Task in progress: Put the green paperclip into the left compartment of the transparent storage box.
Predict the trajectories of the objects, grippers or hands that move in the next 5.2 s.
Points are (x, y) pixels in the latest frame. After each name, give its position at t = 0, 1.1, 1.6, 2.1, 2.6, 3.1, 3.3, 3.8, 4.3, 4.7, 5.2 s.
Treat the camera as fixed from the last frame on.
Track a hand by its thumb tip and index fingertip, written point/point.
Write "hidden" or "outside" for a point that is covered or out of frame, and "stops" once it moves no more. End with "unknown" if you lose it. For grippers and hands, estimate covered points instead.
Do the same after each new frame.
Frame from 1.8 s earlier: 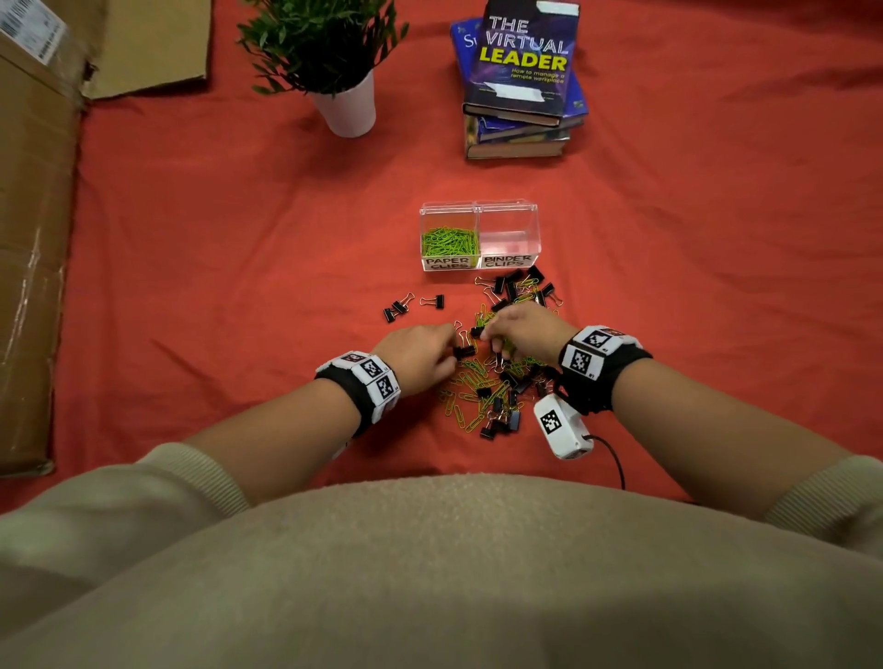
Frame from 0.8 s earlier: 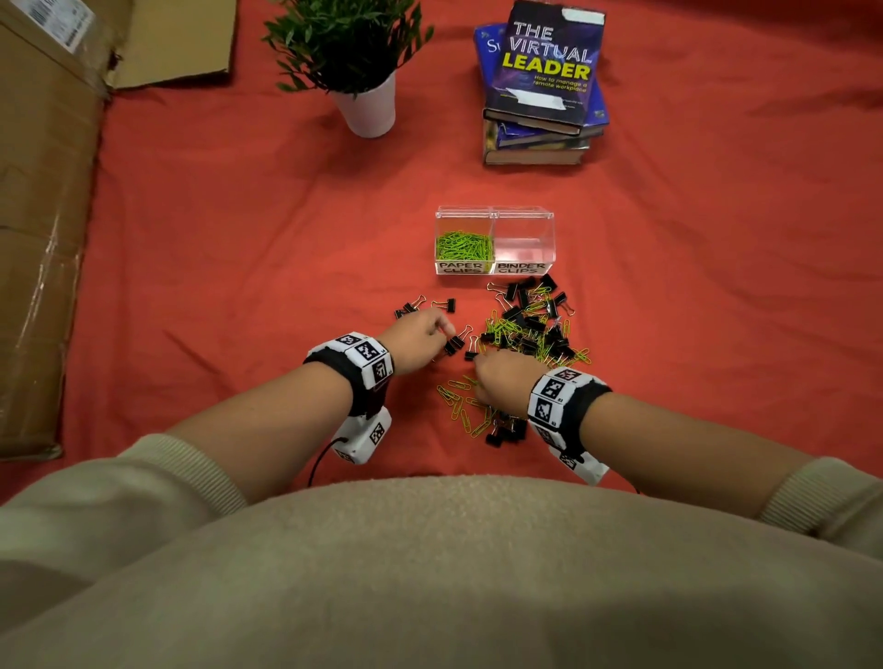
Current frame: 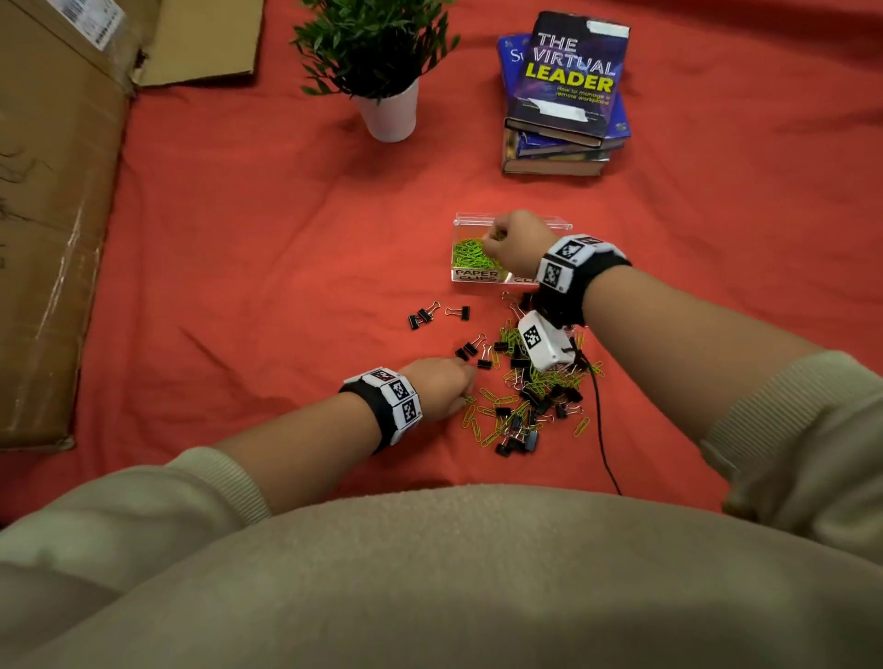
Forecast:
left hand: (464, 398)/(465, 390) (487, 258)/(489, 254) (489, 353)/(484, 354) (466, 406)/(459, 403) (491, 381)/(487, 377) (486, 396)/(478, 384) (486, 389)/(484, 380) (487, 393)/(491, 389) (486, 404)/(484, 396) (462, 376)/(478, 384) (472, 424)/(476, 410)
right hand: (487, 240)/(490, 255) (509, 393)/(509, 389) (514, 373)/(513, 384) (517, 376)/(526, 377) (514, 395)/(523, 386) (524, 375)/(529, 382) (524, 363)/(520, 357) (541, 347)/(525, 345) (535, 401)/(545, 409) (524, 368)/(524, 372) (511, 411)/(495, 407)

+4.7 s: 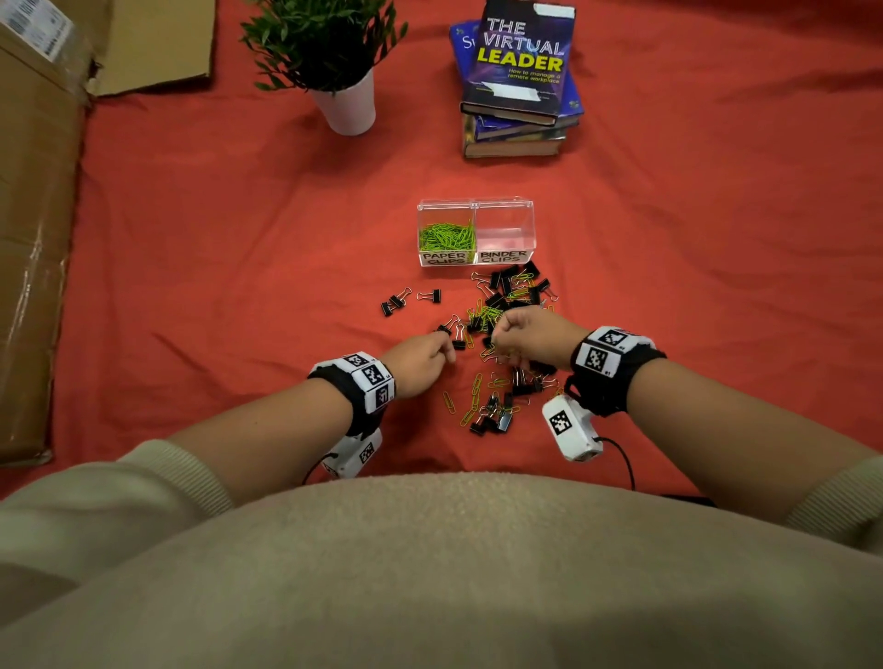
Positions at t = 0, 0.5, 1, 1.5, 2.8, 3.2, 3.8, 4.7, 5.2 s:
left hand: (436, 356)/(453, 363) (450, 403)/(454, 389) (448, 386)/(450, 380) (488, 369)/(478, 368) (515, 412)/(489, 374) (490, 380)/(485, 368) (495, 386)/(488, 375) (458, 238)/(457, 250) (466, 256)/(470, 252)
right hand: (495, 343)/(495, 346) (487, 386)/(472, 384) (483, 374)/(487, 381) (510, 336)/(489, 315) (526, 355)/(532, 358) (553, 395)/(549, 391) (548, 401)/(552, 394) (560, 399)/(561, 398) (555, 372)/(555, 374)

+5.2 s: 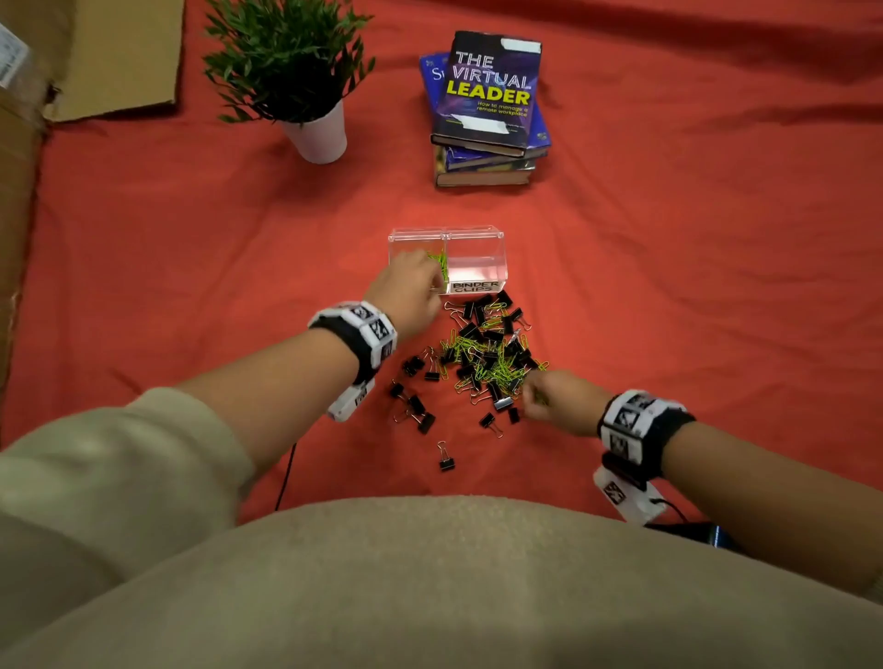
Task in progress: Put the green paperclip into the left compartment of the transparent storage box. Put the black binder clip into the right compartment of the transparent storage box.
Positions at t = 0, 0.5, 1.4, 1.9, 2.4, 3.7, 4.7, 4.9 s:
tangled bunch of green paperclips: hidden hidden hidden (469, 329) hidden (451, 343) (468, 349) (464, 349)
left hand: (437, 290)/(441, 285) (431, 353)/(430, 350) (412, 359)/(412, 356) (435, 369)/(436, 353) (437, 359)/(432, 352) (429, 347)/(434, 340) (445, 345)/(451, 342) (441, 342)/(450, 338)
right hand: (528, 404)/(529, 406) (429, 250)/(413, 253) (466, 348)/(464, 347) (481, 315)/(478, 328) (481, 335)/(475, 336) (461, 334)/(464, 348) (475, 341)/(461, 344) (473, 331)/(460, 338)

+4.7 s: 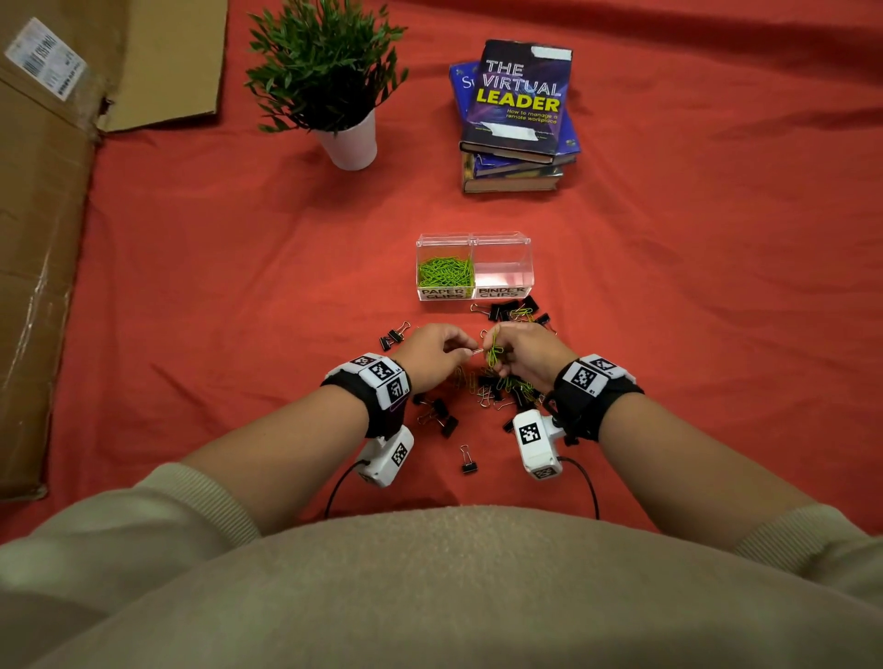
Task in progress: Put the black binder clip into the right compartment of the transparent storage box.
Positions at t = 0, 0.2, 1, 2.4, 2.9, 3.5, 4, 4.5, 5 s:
tangled bunch of green paperclips: (494, 355) (490, 354) (488, 350) (485, 341) (474, 335) (469, 327) (474, 322) (462, 320) (468, 324)
left hand: (471, 350)/(476, 347) (467, 347)/(476, 343) (461, 345)/(467, 346) (461, 341)/(466, 339) (463, 330)/(469, 334) (459, 319)/(460, 331) (455, 314)/(459, 324) (449, 316)/(462, 319) (451, 320)/(460, 326)
right hand: (501, 347)/(486, 349) (499, 337)/(486, 344) (484, 338)/(479, 339) (480, 330)/(482, 327) (476, 326)/(470, 328) (469, 324)/(470, 317) (480, 314)/(482, 311) (463, 326)/(463, 310) (471, 321)/(471, 325)

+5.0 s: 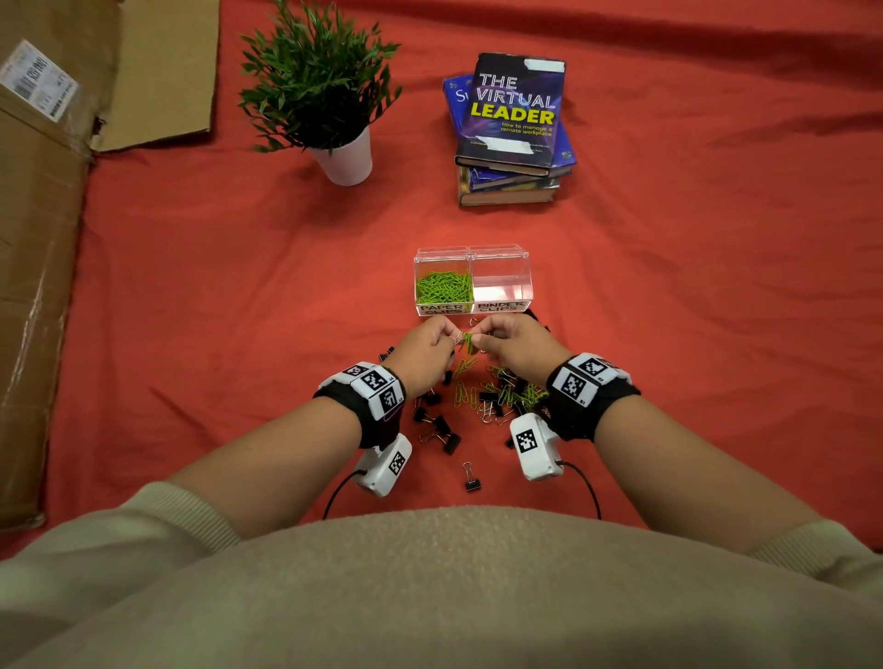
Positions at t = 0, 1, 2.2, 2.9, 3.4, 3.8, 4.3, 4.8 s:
left hand: (451, 337)/(460, 343) (463, 324)/(469, 332) (463, 333)/(465, 328) (456, 329)/(472, 324) (454, 328)/(466, 319) stops
right hand: (471, 338)/(471, 342) (483, 328)/(482, 326) (473, 342)/(479, 327) (476, 330)/(470, 340) (474, 330)/(472, 336) (465, 334)/(467, 340) (465, 339)/(469, 330) (466, 331)/(468, 330)

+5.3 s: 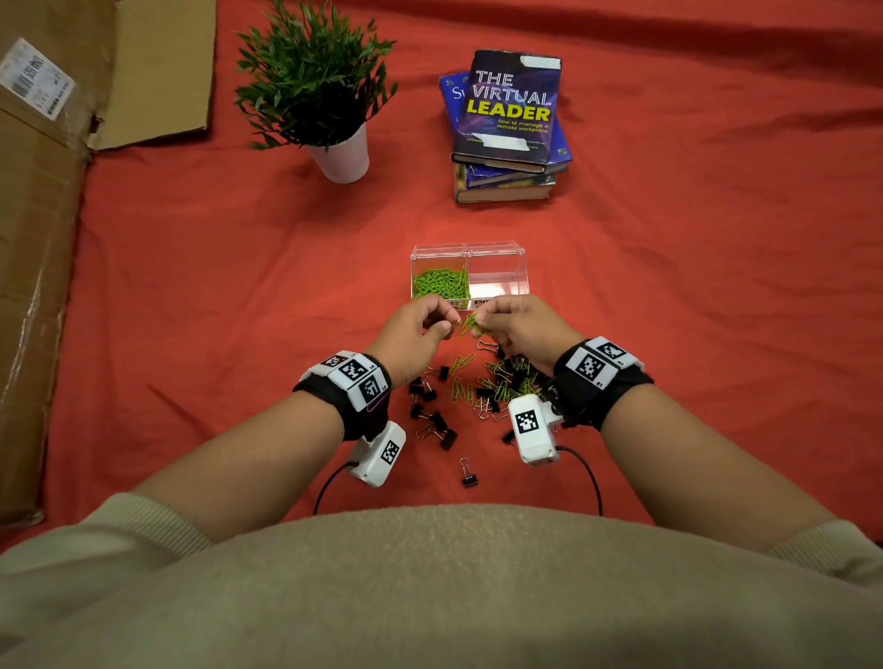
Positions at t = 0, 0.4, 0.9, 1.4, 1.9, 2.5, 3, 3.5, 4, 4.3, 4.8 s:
tangled bunch of green paperclips: (472, 323) (517, 308) (486, 327) hidden hidden hidden hidden (436, 275) hidden hidden hidden
left hand: (446, 323)/(457, 322) (437, 359)/(448, 365) (461, 392)/(451, 363) (448, 381)/(449, 369) (433, 347)/(439, 347) (441, 293)/(447, 284) (462, 366)/(457, 360) (445, 367)/(459, 363) (469, 395)/(466, 388) (472, 391)/(471, 376) (466, 377)/(465, 381)
right hand: (477, 319)/(478, 321) (516, 294)/(513, 296) (466, 319)/(467, 330) (472, 366)/(476, 366) (469, 384)/(478, 385) (465, 397)/(477, 397) (464, 287)/(474, 292) (459, 273)/(432, 273) (506, 397)/(497, 386) (497, 385)/(499, 386) (561, 335)/(546, 334)

